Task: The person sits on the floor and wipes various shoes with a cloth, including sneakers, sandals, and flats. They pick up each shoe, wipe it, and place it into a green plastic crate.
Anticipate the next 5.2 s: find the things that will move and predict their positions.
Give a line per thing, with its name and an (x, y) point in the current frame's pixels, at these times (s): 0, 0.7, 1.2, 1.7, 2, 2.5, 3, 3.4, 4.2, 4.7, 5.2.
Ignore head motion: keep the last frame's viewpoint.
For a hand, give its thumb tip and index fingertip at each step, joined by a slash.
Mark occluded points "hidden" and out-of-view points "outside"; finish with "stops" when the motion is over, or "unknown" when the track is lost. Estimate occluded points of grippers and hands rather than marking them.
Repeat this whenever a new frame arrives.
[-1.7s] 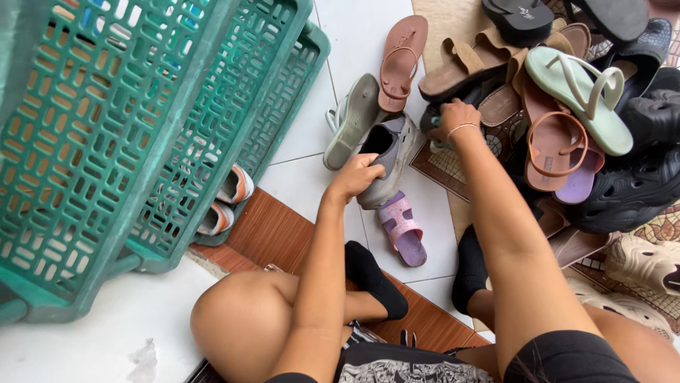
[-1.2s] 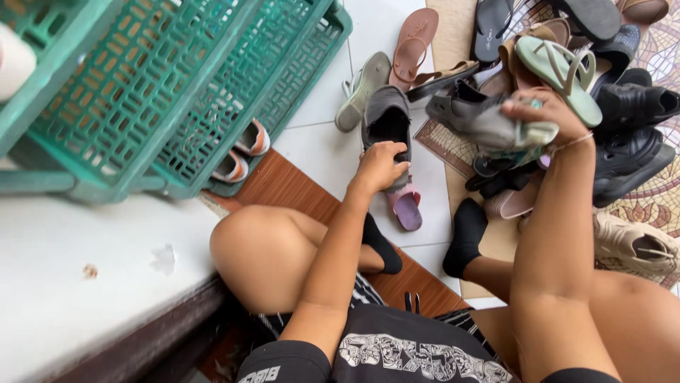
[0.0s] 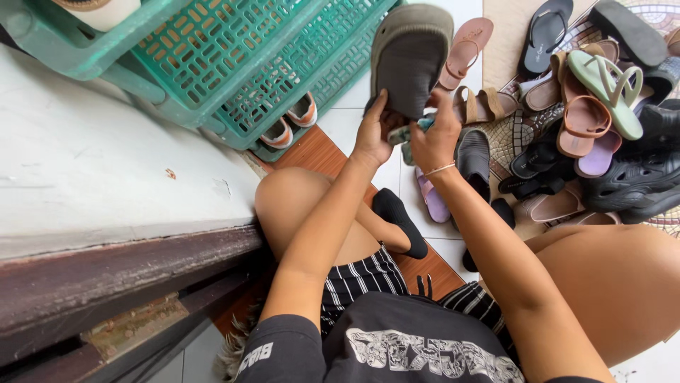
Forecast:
grey slip-on shoe: (410, 66) (410, 110) (412, 103) (408, 126) (412, 132) (399, 128) (419, 104) (383, 86) (394, 113) (376, 99) (361, 86)
blue and white cloth: (412, 136) (486, 98) (523, 113) (491, 89) (375, 144) (433, 95) (486, 96) (383, 181) (454, 119) (448, 154) (424, 159)
left hand: (385, 95)/(400, 97) (404, 111)/(427, 105) (385, 103)/(414, 96) (423, 137)/(445, 139) (413, 144)/(431, 145) (413, 135)/(429, 136) (376, 99)/(406, 97) (354, 93)/(367, 84) (423, 119)/(426, 133) (416, 128)/(408, 133) (395, 127)/(390, 128)
right hand: (417, 118)/(433, 92) (445, 107)/(434, 96) (519, 110)/(529, 92) (474, 109)/(473, 85) (406, 151)/(388, 134) (451, 110)/(447, 91) (475, 100)/(485, 87) (387, 186)/(389, 172) (435, 127)/(450, 118) (450, 131)/(458, 138) (400, 140)/(397, 121)

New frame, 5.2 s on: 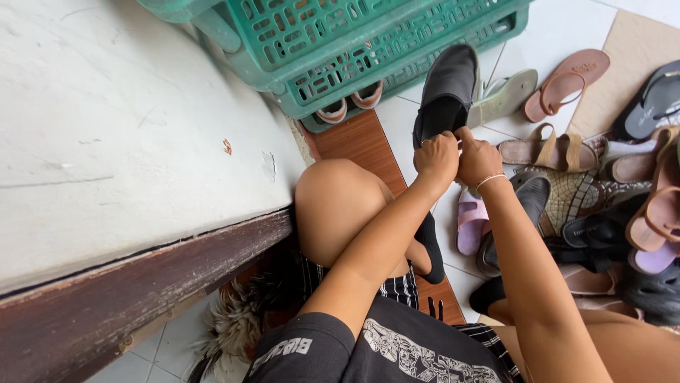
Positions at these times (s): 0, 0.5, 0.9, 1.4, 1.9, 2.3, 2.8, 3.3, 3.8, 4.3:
grey slip-on shoe: (447, 98) (419, 74) (402, 77) (408, 83) stops
grey slip-on shoe: (516, 218) (516, 218) (516, 218) (516, 218) (506, 214) (525, 181) (507, 135) (515, 116) (456, 88) (477, 103)
blue and white cloth: (471, 191) (474, 113) (472, 91) (519, 175) (572, 269) (530, 231) (585, 117) (548, 75) (491, 120) (481, 137)
left hand: (454, 148)/(448, 145) (441, 102)/(419, 97) (423, 98)/(413, 99) (426, 108)/(415, 108) (455, 141)/(453, 138) (479, 164)/(472, 135) (473, 165)/(467, 134) (477, 151)/(475, 127) (446, 116)/(444, 119) (459, 132)/(456, 130)
right hand: (452, 163)/(457, 141) (434, 108)/(440, 84) (412, 93)/(411, 64) (422, 96)/(428, 77) (508, 247)/(528, 214) (539, 197)/(546, 198) (572, 115)/(591, 107) (550, 92)/(560, 81) (488, 137)/(500, 122) (468, 167)/(465, 155)

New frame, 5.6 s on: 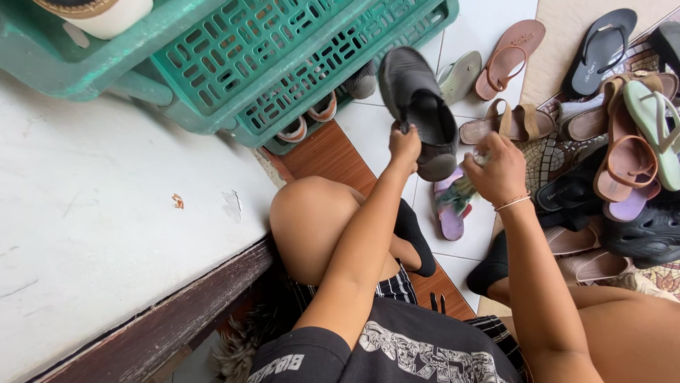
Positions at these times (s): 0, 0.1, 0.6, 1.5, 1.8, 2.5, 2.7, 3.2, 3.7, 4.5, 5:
grey slip-on shoe: (419, 112) (428, 111) (433, 77) (385, 74) (385, 65) (379, 55) stops
blue and white cloth: (459, 188) (455, 190) (451, 162) (438, 94) (435, 99) (454, 221) (462, 235) (479, 240) (511, 255) (486, 205) (468, 170)
pale pink loafer: (574, 238) (574, 238) (574, 238) (574, 238) (574, 238) (574, 238) (574, 238) (574, 238) (580, 243) (416, 173) (403, 167)
pale pink loafer: (595, 266) (595, 266) (595, 266) (595, 266) (595, 266) (595, 266) (595, 266) (595, 266) (601, 273) (450, 170) (445, 189)
left hand: (412, 124)/(405, 119) (421, 128)/(412, 117) (422, 122)/(393, 121) (396, 125)/(378, 124) (395, 125)/(377, 124) (424, 144)/(423, 160) (433, 153)/(429, 163) (458, 184)/(454, 187) (485, 206)/(483, 208) (405, 163)/(406, 166) (397, 153)/(400, 156)
right hand: (465, 161)/(479, 150) (456, 172)/(465, 143) (442, 137)/(452, 123) (394, 75)/(392, 70) (392, 87)/(391, 67) (478, 203)/(480, 205) (492, 226)/(492, 223) (498, 249)/(520, 241) (535, 237)/(545, 239) (405, 217)/(413, 209) (503, 164)/(495, 164)

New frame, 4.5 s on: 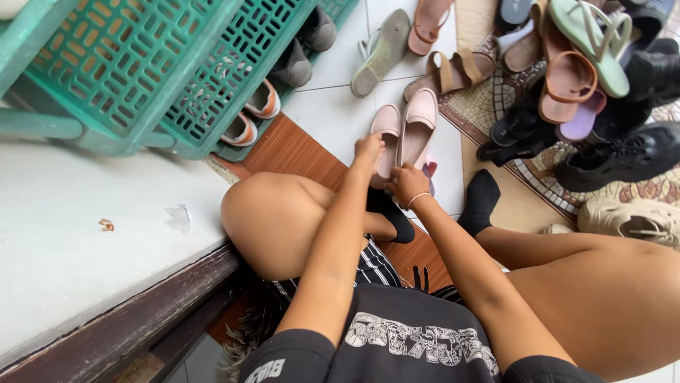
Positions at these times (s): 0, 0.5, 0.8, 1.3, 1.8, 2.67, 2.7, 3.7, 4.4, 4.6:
blue and white cloth: (462, 154) (434, 123) (443, 88) (455, 59) (455, 73) (428, 136) (443, 127) (496, 87) (415, 104) (404, 163)
pale pink loafer: (385, 138) (378, 138) (395, 116) (390, 128) (394, 114) (372, 75) (370, 80) (356, 134) stops
pale pink loafer: (418, 128) (419, 147) (419, 147) (419, 147) (419, 147) (419, 147) (419, 147) (415, 131) (409, 87) (373, 107)
left hand: (379, 133)/(381, 136) (371, 126)/(376, 129) (388, 118)/(395, 112) (426, 141)/(428, 121) (409, 121)/(416, 88) (342, 77)/(362, 67) (346, 82)/(364, 74) (394, 144)/(393, 142) (394, 118)/(396, 118) (376, 114)/(380, 111)
right hand: (387, 184)/(394, 175) (465, 107)/(459, 109) (429, 106)/(437, 106) (431, 76)/(435, 67) (451, 99)/(474, 87) (439, 134)/(445, 135) (454, 126)/(459, 129) (484, 82)/(489, 74) (419, 127)/(421, 114) (400, 178)/(407, 167)

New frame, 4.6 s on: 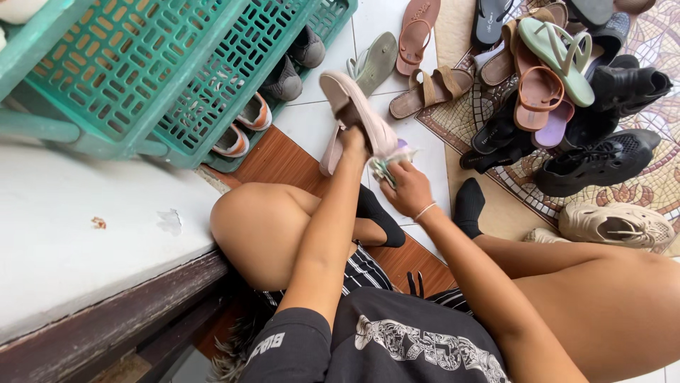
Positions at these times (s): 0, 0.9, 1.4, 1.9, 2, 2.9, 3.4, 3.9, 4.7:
blue and white cloth: (390, 163) (429, 142) (402, 178) (409, 184) (411, 185) (422, 193) (422, 128) (400, 124) (337, 112)
pale pink loafer: (334, 152) (334, 152) (334, 152) (347, 132) (347, 133) (359, 131) (344, 135) (203, 106) (190, 126)
pale pink loafer: (358, 112) (394, 118) (397, 127) (391, 133) (387, 132) (401, 124) (360, 122) (218, 68) (215, 53)
left hand: (362, 120)/(365, 117) (395, 141)/(395, 139) (393, 140)/(387, 139) (350, 170)/(344, 163) (349, 168)/(348, 167) (387, 151)/(382, 139) (317, 110)/(303, 96) (220, 116)/(226, 124) (204, 123)/(229, 123)
right hand: (387, 177)/(393, 167) (436, 160)/(442, 154) (402, 180)/(408, 167) (392, 182)/(395, 177) (387, 181)/(389, 176) (394, 174)/(396, 164) (376, 137)/(374, 115) (272, 123)/(263, 102) (324, 166)/(311, 124)

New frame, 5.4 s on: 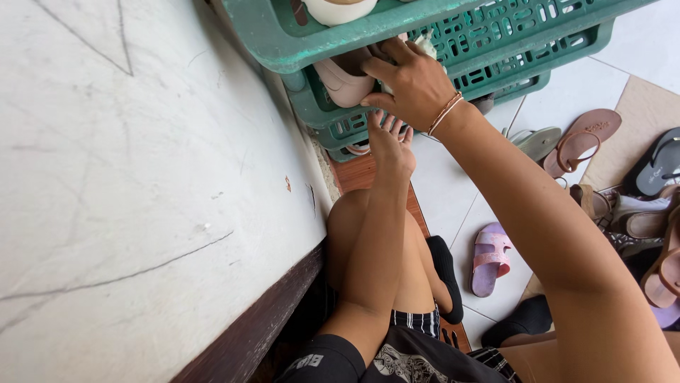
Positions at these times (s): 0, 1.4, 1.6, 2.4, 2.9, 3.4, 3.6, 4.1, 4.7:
blue and white cloth: (425, 47) (513, 194) (498, 256) (514, 355) (527, 361) (511, 362) (590, 372) (665, 227) (539, 247)
pale pink loafer: (342, 79) (346, 58) stops
pale pink loafer: (374, 55) (402, 47) stops
black perforated sneaker: (636, 342) (636, 342) (636, 342) (636, 342) (604, 360) (555, 301) (564, 263) (552, 246) (533, 192)
left hand: (369, 112)/(380, 109) (463, 167)/(469, 166) (496, 223)/(494, 225) (500, 301)/(495, 305) (531, 303)/(525, 298) (527, 274)/(526, 280) (547, 256)/(550, 258) (532, 238)/(545, 234) (518, 194)/(528, 183)
right hand: (363, 105)/(367, 65) (525, 183)/(540, 176) (520, 251)/(524, 246) (550, 343)/(575, 339) (548, 344)/(555, 350) (513, 349)/(521, 344) (612, 346)/(620, 342) (652, 230)/(672, 219) (545, 241)/(536, 233)

